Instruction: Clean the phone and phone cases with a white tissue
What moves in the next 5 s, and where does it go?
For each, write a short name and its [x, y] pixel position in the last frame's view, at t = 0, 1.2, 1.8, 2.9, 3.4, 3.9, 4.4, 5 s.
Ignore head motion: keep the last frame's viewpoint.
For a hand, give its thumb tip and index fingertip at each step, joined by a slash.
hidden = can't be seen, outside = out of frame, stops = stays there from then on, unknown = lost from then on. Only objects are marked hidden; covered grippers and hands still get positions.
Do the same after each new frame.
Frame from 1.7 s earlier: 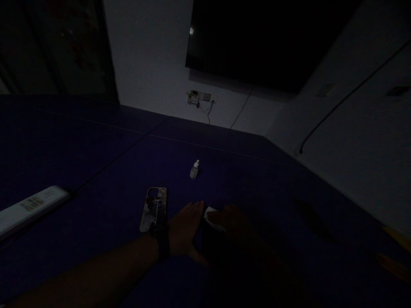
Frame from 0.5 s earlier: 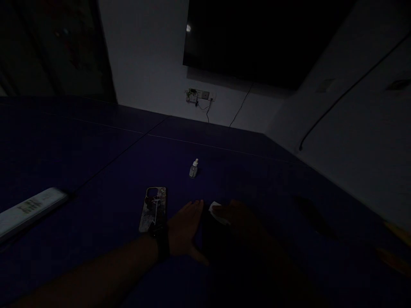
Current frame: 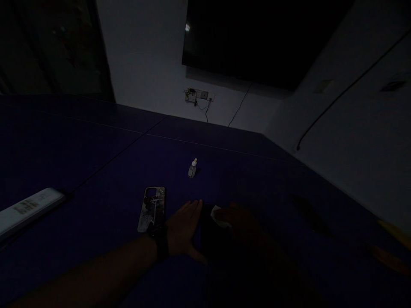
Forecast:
white tissue: [218, 216] [211, 210] [215, 216] [220, 225] [215, 223] [216, 220] [220, 221] [215, 224]
patterned phone case: [152, 209] [152, 209] [152, 209] [152, 209] [146, 201] [142, 201] stops
left hand: [208, 270]/[205, 202] [208, 271]/[207, 203] [208, 270]/[206, 203] [192, 266]/[200, 205] [188, 266]/[202, 201] [201, 269]/[209, 199] [206, 268]/[211, 199] [206, 270]/[212, 200]
right hand: [225, 223]/[210, 217] [222, 220]/[207, 210] [224, 222]/[208, 215] [227, 231]/[215, 226] [217, 227]/[211, 226] [219, 227]/[213, 228] stops

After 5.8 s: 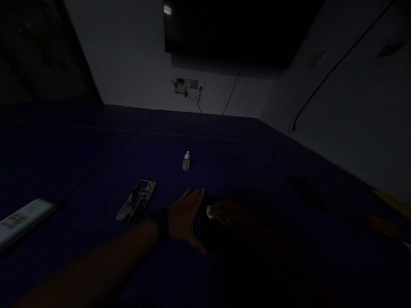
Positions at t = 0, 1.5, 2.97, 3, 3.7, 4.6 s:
white tissue: [210, 212] [214, 217] [203, 216] [203, 215] [208, 216] [208, 217]
right hand: [218, 216]/[210, 217] [219, 220]/[214, 220] [211, 223]/[201, 222] [210, 220]/[201, 219] [214, 220]/[206, 220] [213, 220]/[205, 220]

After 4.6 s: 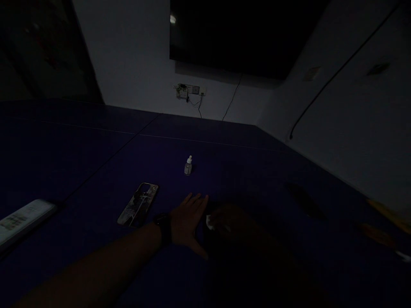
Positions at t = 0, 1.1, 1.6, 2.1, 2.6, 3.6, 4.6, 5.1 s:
white tissue: [209, 222] [206, 222] [206, 214] [212, 212] [211, 214] [214, 219] [212, 227] [209, 226]
right hand: [214, 225]/[207, 225] [212, 227]/[206, 228] [213, 219]/[206, 220] [217, 216]/[211, 217] [215, 219]/[210, 220] [216, 223]/[211, 225] [216, 229]/[210, 230] [216, 228]/[210, 230]

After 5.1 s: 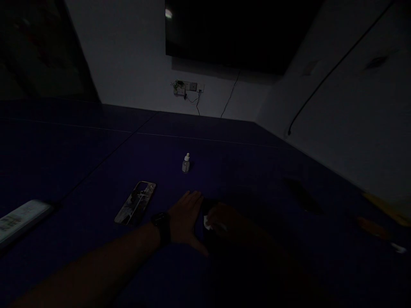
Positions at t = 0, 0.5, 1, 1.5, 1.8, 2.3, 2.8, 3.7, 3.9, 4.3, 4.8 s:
white tissue: [207, 222] [208, 222] [210, 222] [205, 219] [211, 222] [208, 223] [205, 216] [218, 220] [220, 213] stops
right hand: [214, 225]/[207, 227] [215, 225]/[208, 227] [216, 227]/[208, 225] [211, 222]/[205, 223] [213, 226]/[208, 227] [213, 226]/[208, 226] [211, 221]/[207, 221] [222, 224]/[215, 223] [224, 220]/[218, 220] stops

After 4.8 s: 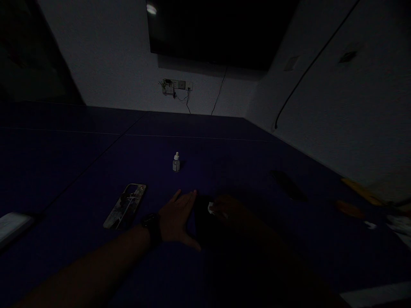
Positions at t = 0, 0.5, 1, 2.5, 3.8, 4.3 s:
white tissue: [211, 208] [211, 216] [199, 237] [204, 220] [213, 209] [216, 213]
black smartphone: [207, 222] [207, 222] [207, 222] [207, 222] [203, 229] [195, 225]
right hand: [212, 214]/[207, 214] [213, 221]/[208, 221] [203, 242]/[199, 243] [207, 228]/[204, 229] [215, 213]/[212, 215] [215, 216]/[210, 213]

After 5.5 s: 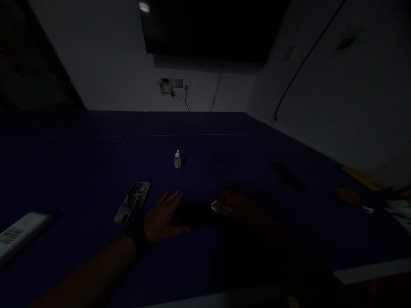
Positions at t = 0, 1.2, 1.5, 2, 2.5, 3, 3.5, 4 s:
white tissue: [216, 206] [189, 206] [219, 205] [184, 210] [208, 213] [207, 216] [193, 219] [220, 217]
right hand: [215, 211]/[212, 212] [188, 210]/[186, 211] [218, 207]/[216, 210] [185, 215]/[182, 216] [208, 217]/[207, 220] [207, 219]/[207, 223] [194, 225]/[191, 228] [219, 222]/[217, 225]

